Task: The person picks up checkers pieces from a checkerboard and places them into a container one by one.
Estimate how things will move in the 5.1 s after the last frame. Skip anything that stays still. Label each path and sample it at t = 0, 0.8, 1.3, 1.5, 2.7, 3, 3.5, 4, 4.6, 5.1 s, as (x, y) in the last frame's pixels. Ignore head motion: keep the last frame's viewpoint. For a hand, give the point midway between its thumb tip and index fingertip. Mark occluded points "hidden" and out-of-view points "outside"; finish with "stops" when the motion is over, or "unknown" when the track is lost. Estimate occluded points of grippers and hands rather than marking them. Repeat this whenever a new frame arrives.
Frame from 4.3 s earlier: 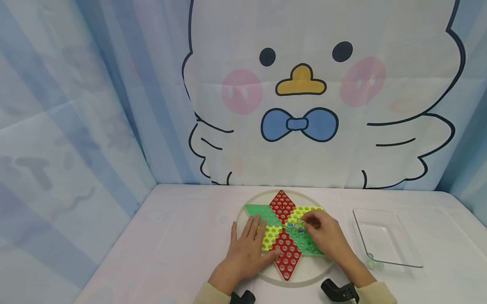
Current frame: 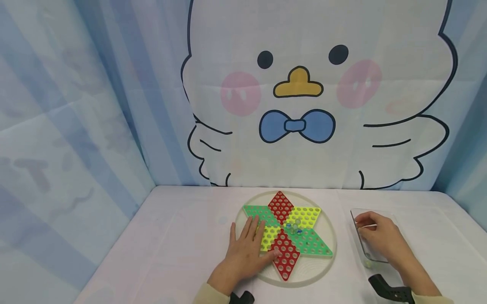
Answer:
yellow-green glass marble: (358, 225) hidden hidden hidden (388, 267) stops
right hand: (358, 223) (357, 212) (350, 209) (344, 208) (307, 222) (303, 225) (300, 227) (299, 228) (300, 227) (304, 222)

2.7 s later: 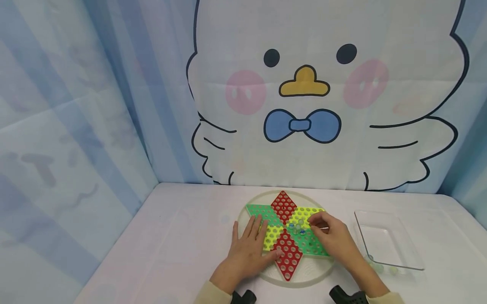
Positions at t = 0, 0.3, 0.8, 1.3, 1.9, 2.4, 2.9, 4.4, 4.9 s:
blue glass marble: (302, 231) (302, 231) (302, 231) (303, 231) (303, 230) (307, 227) (315, 222) (352, 214) (364, 215)
right hand: (310, 223) (306, 225) (303, 227) (302, 228) (303, 228) (307, 223) (316, 218) (352, 209) (362, 208)

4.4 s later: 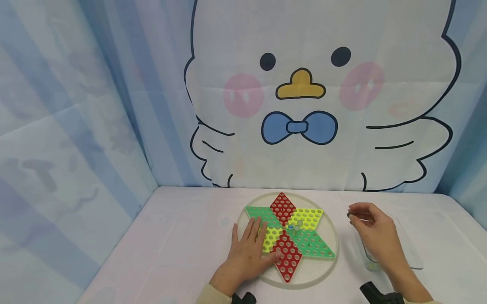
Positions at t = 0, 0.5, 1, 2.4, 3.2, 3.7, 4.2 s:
blue glass marble: (349, 215) (361, 215) (363, 219) (370, 253) stops
right hand: (350, 210) (360, 209) (363, 213) (363, 216) (351, 209) (335, 209) (317, 213)

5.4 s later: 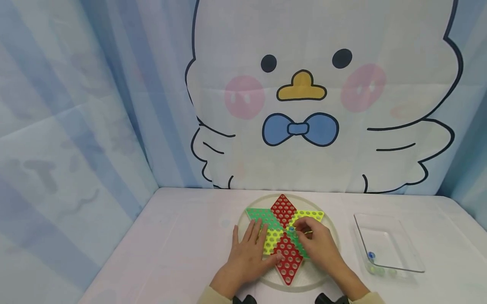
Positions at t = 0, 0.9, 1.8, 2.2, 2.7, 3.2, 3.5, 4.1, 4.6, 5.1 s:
green glass marble: (296, 233) (295, 233) (294, 234) (294, 234) (297, 231) (302, 229) (305, 227) (321, 223) (334, 220) (348, 216)
right hand: (296, 228) (295, 231) (292, 232) (293, 231) (297, 227) (302, 224) (305, 221) (321, 217) (335, 214) (348, 211)

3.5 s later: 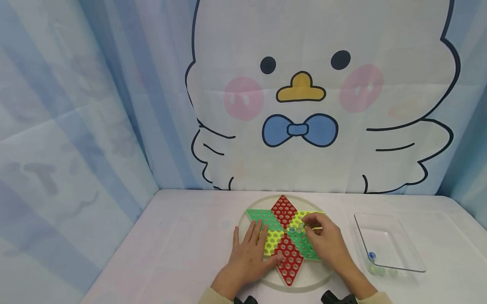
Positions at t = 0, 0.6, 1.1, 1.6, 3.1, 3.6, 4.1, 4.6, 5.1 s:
green glass marble: (306, 227) (321, 223) (335, 220) (348, 216) (364, 224) (363, 228) hidden hidden hidden
right hand: (305, 222) (321, 217) (335, 214) (349, 211) (363, 219) (362, 223) (362, 225) (363, 221) (362, 212)

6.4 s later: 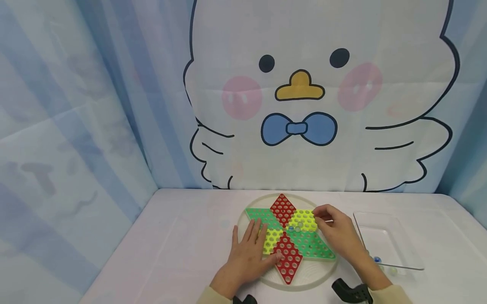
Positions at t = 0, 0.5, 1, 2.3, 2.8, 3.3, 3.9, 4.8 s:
clear greenish glass marble: (301, 224) (301, 224) (301, 224) (301, 223) (300, 223) (301, 222) (304, 218) (319, 217)
right hand: (315, 214) (307, 213) (304, 213) (299, 218) (299, 220) (300, 218) (304, 213) (318, 212)

